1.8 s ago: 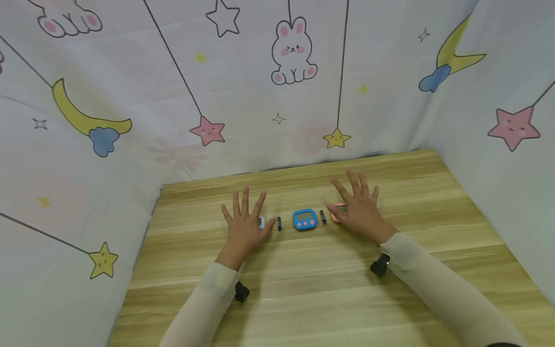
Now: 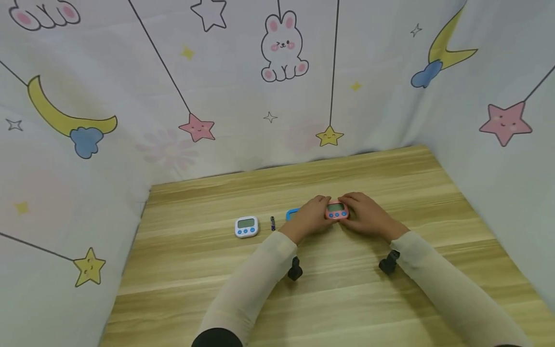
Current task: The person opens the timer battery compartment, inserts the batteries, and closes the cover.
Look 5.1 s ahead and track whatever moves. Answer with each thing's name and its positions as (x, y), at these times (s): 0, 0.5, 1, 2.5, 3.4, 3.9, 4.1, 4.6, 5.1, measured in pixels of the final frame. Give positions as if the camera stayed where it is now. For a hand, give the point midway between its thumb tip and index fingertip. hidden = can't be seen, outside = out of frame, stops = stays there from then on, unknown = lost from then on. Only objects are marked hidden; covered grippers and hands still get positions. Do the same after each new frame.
pink digital timer: (336, 210) (337, 212) (335, 213) (315, 227) stops
left hand: (328, 207) (327, 211) (327, 211) (304, 226) (304, 227) (302, 224) (299, 222) stops
right hand: (333, 209) (333, 211) (332, 212) (317, 224) (317, 224) (313, 226) (312, 228) (311, 230) (310, 234)

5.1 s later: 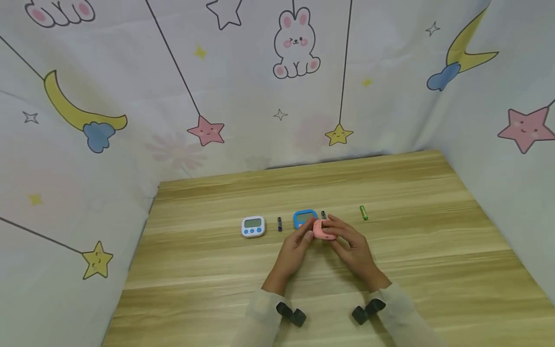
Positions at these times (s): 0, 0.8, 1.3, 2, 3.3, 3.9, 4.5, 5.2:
pink digital timer: (323, 229) (320, 232) (320, 232) (321, 234) (322, 234) (323, 237) (324, 240) (325, 241)
left hand: (308, 223) (306, 223) (307, 224) (309, 227) (310, 227) (311, 230) (314, 233) (315, 234)

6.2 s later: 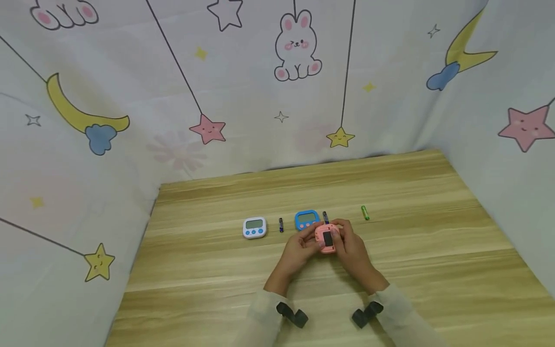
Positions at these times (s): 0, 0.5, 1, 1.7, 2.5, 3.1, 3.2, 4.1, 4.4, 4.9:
pink digital timer: (327, 238) (326, 238) (324, 235) (321, 233) stops
left hand: (317, 231) (317, 230) (314, 228) (311, 226) stops
right hand: (326, 226) (331, 228) (331, 230) (338, 229) (330, 230) (330, 236) (330, 235) (334, 233) (343, 227) (366, 214)

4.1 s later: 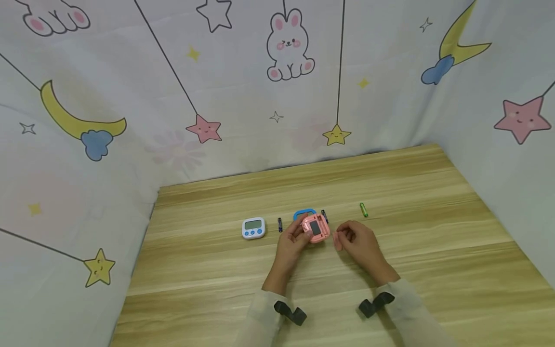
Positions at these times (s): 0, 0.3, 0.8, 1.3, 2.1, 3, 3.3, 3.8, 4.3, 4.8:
green battery: (363, 209) (363, 209) (363, 209) (363, 209) (364, 211) (355, 218) (355, 218) (352, 215) (342, 222) (329, 234)
right hand: (332, 231) (341, 225) (364, 211) (360, 206) (359, 209) (349, 215) (346, 217) (344, 215) (334, 224) (323, 234)

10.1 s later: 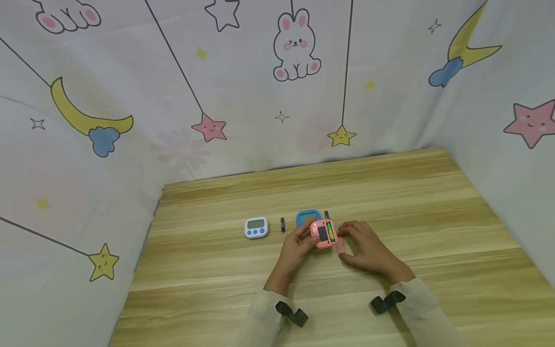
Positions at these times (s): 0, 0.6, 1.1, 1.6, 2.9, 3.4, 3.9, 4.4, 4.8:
pink battery cover: (340, 246) (340, 239) (340, 232) (339, 231) (336, 236) stops
right hand: (332, 243) (331, 237) (335, 229) (335, 227) (331, 228) (330, 229) (330, 233) stops

